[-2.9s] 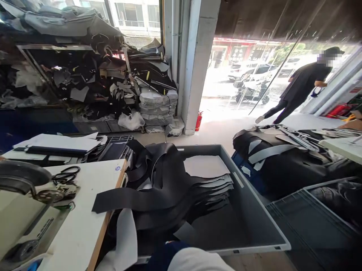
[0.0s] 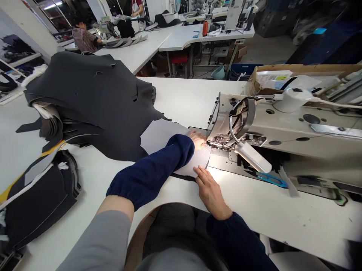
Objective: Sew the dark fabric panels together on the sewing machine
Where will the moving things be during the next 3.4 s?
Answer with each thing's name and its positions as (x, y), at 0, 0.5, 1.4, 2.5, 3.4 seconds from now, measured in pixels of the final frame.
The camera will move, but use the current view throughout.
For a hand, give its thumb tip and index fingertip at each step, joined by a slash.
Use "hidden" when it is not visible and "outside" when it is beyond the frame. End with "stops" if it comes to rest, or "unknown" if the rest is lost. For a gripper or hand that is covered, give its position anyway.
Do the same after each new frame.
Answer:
grey-backed dark fabric panels: (173, 147) (175, 146) (177, 140) (178, 128) (176, 128)
left hand: (205, 144)/(203, 144) (191, 176)/(200, 168) (195, 163)/(200, 166) (205, 148)/(205, 148) (202, 145)/(206, 146)
right hand: (205, 182)/(194, 180) (198, 185)/(195, 178) (182, 179)/(184, 169) (193, 160)/(192, 152) (198, 191)/(196, 180)

